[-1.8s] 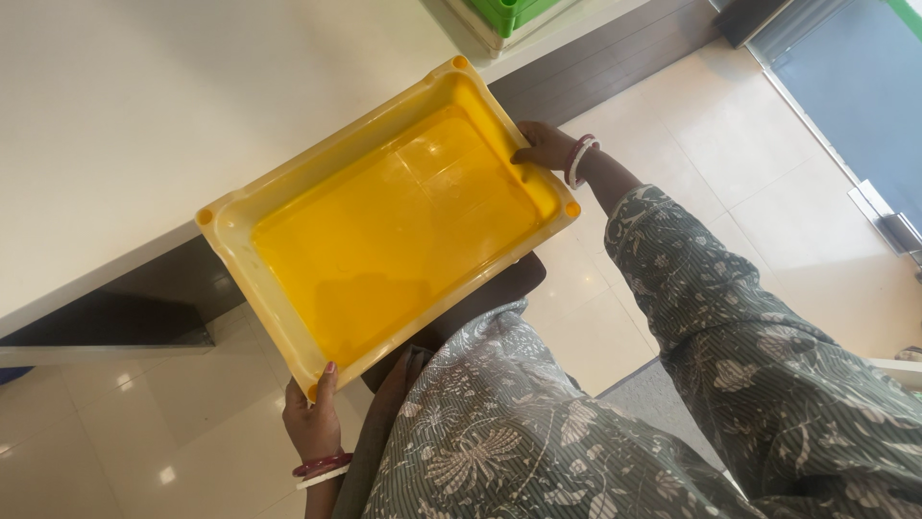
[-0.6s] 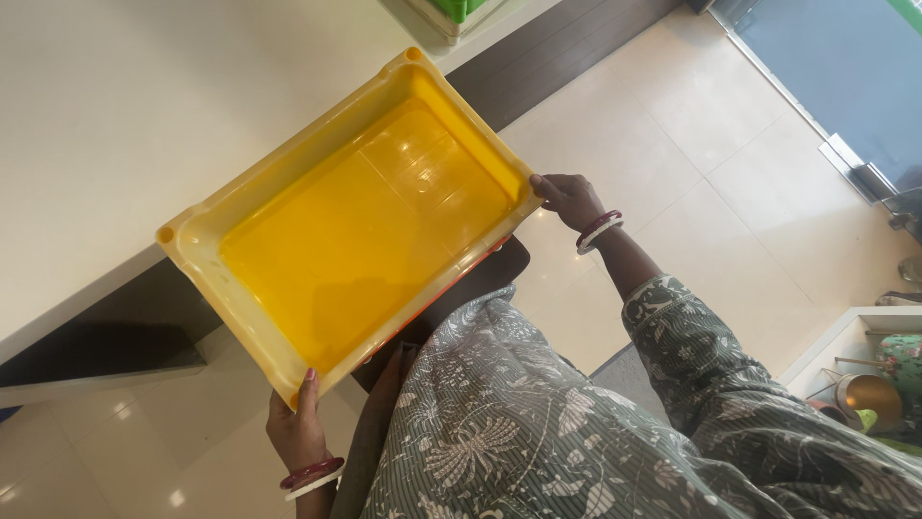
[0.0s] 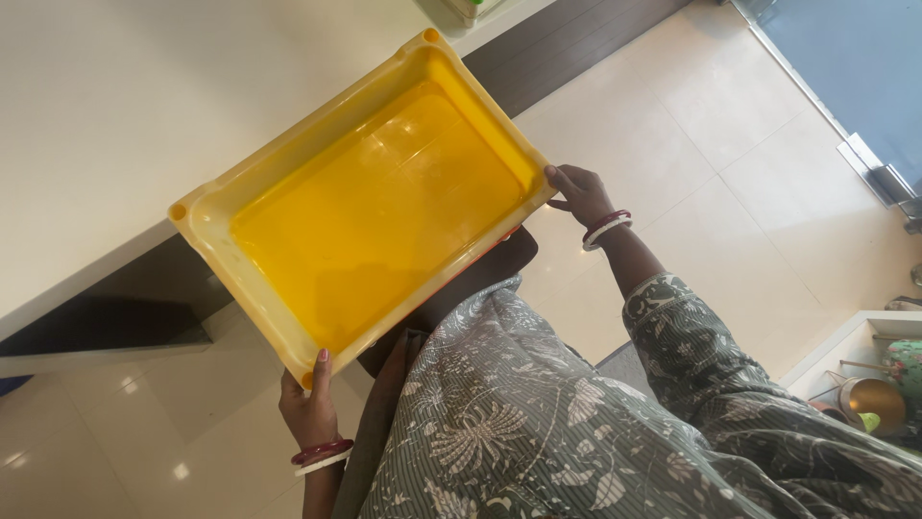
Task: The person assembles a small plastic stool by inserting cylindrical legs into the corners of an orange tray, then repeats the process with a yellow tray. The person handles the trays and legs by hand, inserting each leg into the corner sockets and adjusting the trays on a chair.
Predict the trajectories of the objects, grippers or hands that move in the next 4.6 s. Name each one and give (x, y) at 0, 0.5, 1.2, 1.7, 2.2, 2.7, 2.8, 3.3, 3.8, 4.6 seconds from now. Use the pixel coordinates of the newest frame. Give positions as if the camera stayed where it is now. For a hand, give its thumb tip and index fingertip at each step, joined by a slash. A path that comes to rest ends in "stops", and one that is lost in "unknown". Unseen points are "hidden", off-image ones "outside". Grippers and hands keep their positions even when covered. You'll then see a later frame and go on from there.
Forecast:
yellow plastic tray: (369, 209) (314, 240) (262, 223) (267, 216) (259, 218) stops
left hand: (321, 354)/(315, 348) (278, 388)/(283, 373) (285, 348)/(273, 335) (292, 336)/(276, 330) (289, 337)/(273, 330) (289, 339)/(274, 331) (287, 342)/(273, 333) (285, 344)/(274, 336) (281, 345)/(264, 343) (279, 344)/(263, 341)
right hand: (550, 165)/(542, 176) (343, 359)/(336, 345) (274, 352)/(265, 332) (279, 340)/(269, 321) (271, 343)/(264, 326) (273, 346)/(269, 325) (272, 349)/(267, 328) stops

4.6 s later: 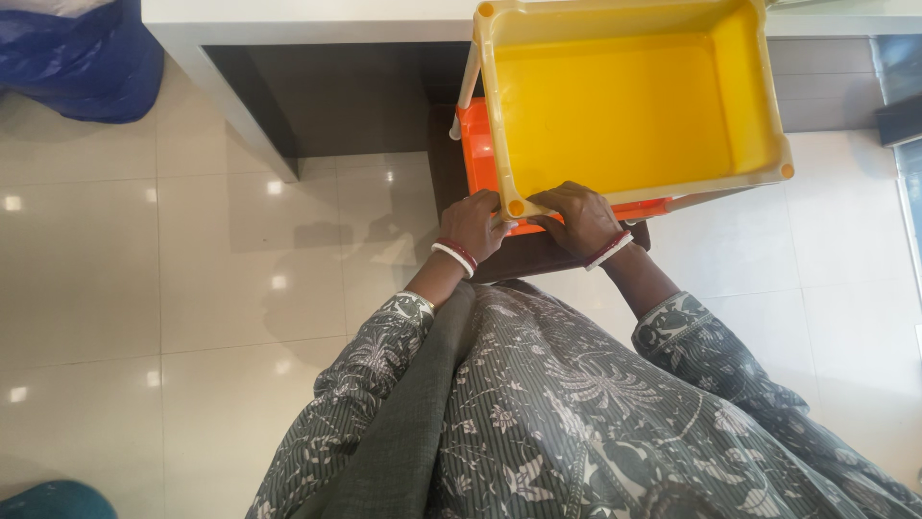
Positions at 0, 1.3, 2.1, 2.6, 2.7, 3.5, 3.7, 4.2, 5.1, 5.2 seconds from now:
yellow plastic tray: (631, 104) (626, 124) (643, 129) (638, 128) (638, 130) (642, 135) (642, 133) (649, 130) (611, 135) (619, 139)
left hand: (511, 222)/(498, 211) (460, 153)/(454, 123) (495, 93)/(492, 79) (495, 92)/(496, 83) (494, 94)/(496, 85) (495, 99)/(489, 90) (497, 97)/(495, 82) (490, 89)/(495, 61) (620, 98)/(642, 31) (651, 84)/(682, 25)
right hand: (533, 221)/(531, 200) (506, 144)/(515, 140) (508, 140)/(531, 141) (504, 146)/(527, 145) (504, 146)/(527, 144) (504, 150)/(528, 148) (505, 149)/(529, 148) (543, 145)/(551, 139) (678, 98)/(688, 71) (675, 93)/(683, 75)

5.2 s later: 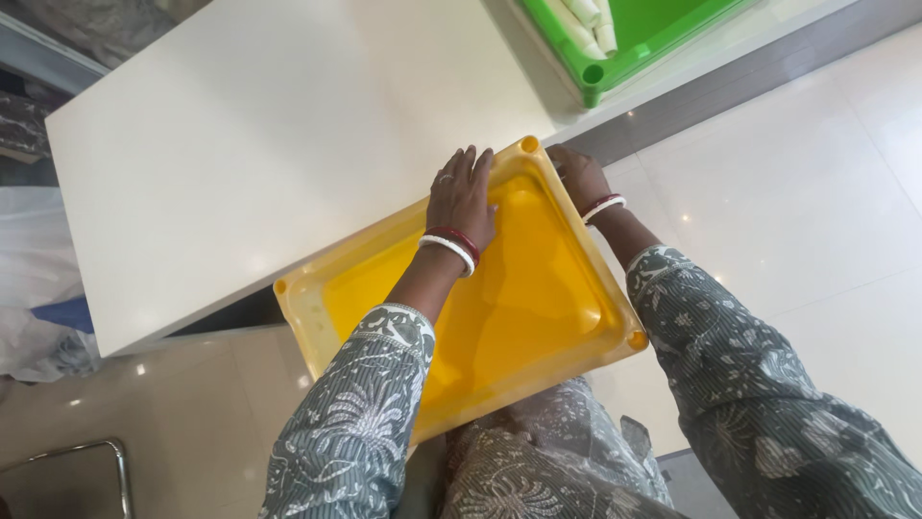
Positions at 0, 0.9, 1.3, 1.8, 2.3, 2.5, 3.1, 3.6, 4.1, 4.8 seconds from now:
yellow plastic tray: (461, 296) (495, 266) (495, 267) (490, 264) (465, 254) (452, 247) (452, 247) (455, 269) stops
white plastic leg: hidden (551, 22) (551, 22) (551, 22) (551, 22) outside (472, 32) (501, 63) (518, 71) (526, 72)
left hand: (493, 207)/(487, 153) (520, 164)/(535, 137) (517, 168)/(532, 139) (518, 169)/(538, 140) (519, 162)/(517, 124) (519, 161)/(510, 123) (529, 79)/(496, 55) (539, 44)/(493, 35) (534, 74)/(511, 37) (534, 57)/(516, 14)
right hand: (542, 177)/(543, 157) (542, 175)/(528, 153) (539, 178)/(547, 168) (540, 174)/(539, 158) (607, 51)/(610, 64) outside (535, 110)/(534, 86) (528, 127)/(534, 104) stops

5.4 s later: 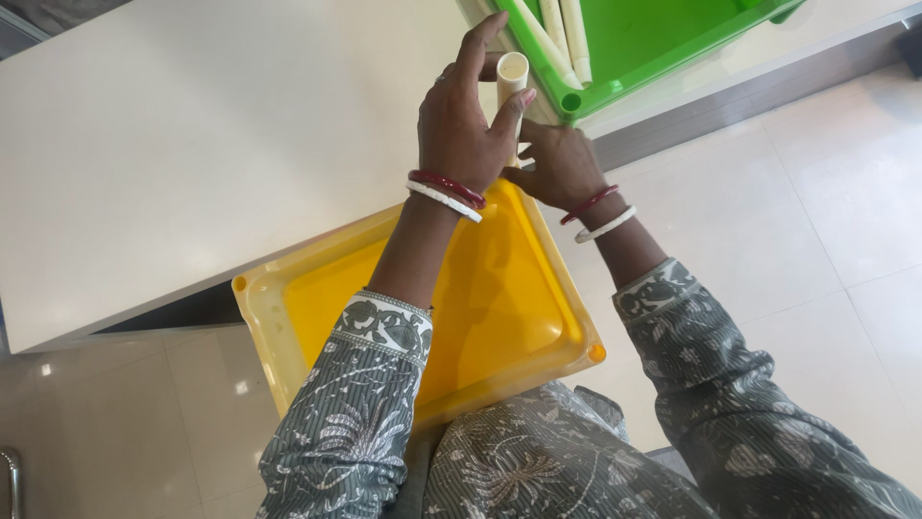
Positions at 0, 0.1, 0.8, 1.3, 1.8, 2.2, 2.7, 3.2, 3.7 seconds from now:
yellow plastic tray: (421, 308) (417, 299) (417, 299) (417, 299) (383, 296) (353, 331) (349, 318) (343, 323) (342, 325)
white plastic leg: (511, 107) (479, 96) stops
white plastic leg: (575, 36) (575, 36) (569, 33) (612, 111) (600, 272) (566, 367) (560, 384) (537, 347) (540, 352)
left hand: (534, 94)/(502, 17) (535, 104)/(484, 24) (578, 104)/(561, 86) (622, 103)/(612, 95) (607, 297)/(594, 266) (581, 345)/(583, 302) (568, 349)/(582, 320) (553, 319)/(563, 292) (557, 324)/(568, 297)
right hand: (509, 166)/(516, 149) (537, 131)/(535, 125) (595, 46)/(588, 41) (601, 205)/(593, 175) (571, 318)/(572, 281) (554, 342)/(555, 306) (552, 336)/(554, 312) (539, 328)/(549, 295) (539, 325)/(547, 299)

